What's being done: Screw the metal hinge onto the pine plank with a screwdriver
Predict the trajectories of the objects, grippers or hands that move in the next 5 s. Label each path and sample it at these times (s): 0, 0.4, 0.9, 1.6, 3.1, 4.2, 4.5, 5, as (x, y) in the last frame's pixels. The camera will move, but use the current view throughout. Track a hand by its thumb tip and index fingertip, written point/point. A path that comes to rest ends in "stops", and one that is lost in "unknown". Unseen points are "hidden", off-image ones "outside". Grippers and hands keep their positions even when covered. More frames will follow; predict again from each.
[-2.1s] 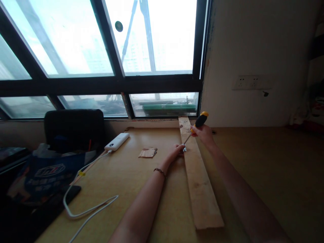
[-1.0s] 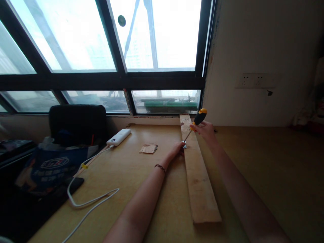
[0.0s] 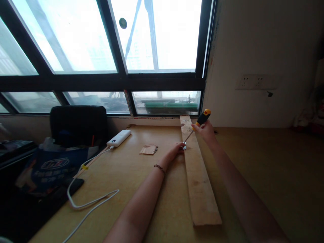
black and yellow screwdriver: (198, 124) (200, 124) (198, 126) (192, 125) (223, 150) (223, 154) stops
right hand: (193, 124)/(199, 122) (194, 125)/(202, 120) (193, 127)/(199, 122) (189, 127)/(194, 121) (215, 142)/(217, 144) (191, 148)/(184, 147) stops

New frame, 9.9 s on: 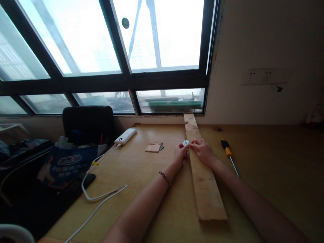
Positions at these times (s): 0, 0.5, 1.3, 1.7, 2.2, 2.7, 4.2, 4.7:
black and yellow screwdriver: (228, 153) (228, 153) (229, 153) (230, 152) (217, 144) (195, 163) (164, 151) (165, 152)
small metal hinge: (186, 143) (173, 145) (155, 149) stops
right hand: (195, 148)/(188, 145) (202, 147)/(194, 137) (227, 157)/(223, 151) (232, 157)/(226, 153) (227, 156)/(219, 144) (209, 169)/(200, 159) (205, 168)/(202, 157) (205, 168)/(203, 157)

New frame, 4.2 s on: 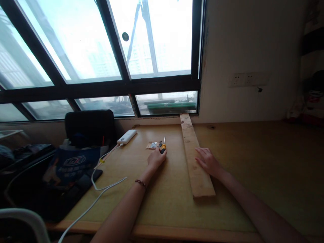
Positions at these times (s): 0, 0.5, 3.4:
long pine plank: (194, 155) (195, 155) (131, 153)
left hand: (166, 150)/(161, 152) (166, 151)/(162, 152) (128, 144)/(125, 146)

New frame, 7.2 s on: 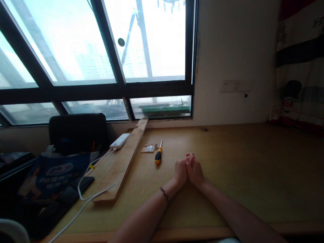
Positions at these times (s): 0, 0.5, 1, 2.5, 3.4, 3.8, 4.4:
black and yellow screwdriver: (159, 153) (159, 153) (160, 151) (226, 149) (229, 151) (233, 155) (233, 155)
left hand: (193, 158)/(196, 161) (181, 155)/(185, 151) (162, 153)/(155, 151) (182, 160)/(183, 163) (181, 161)/(182, 165) (181, 162)/(182, 165) (156, 147)/(155, 147)
right hand: (188, 159)/(185, 158) (187, 156)/(185, 161) (184, 161)/(182, 161) (227, 152)/(229, 154) (231, 154)/(233, 154) unknown

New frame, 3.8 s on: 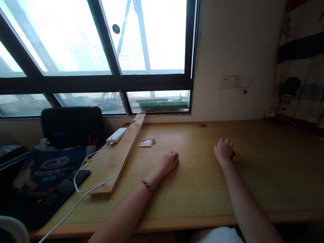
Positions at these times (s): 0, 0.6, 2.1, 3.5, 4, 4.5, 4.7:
left hand: (178, 156)/(179, 160) (153, 142)/(152, 142) (156, 144)/(154, 146) (174, 146)/(174, 147) (173, 146)/(173, 147) (172, 146)/(172, 147) (163, 144)/(163, 144)

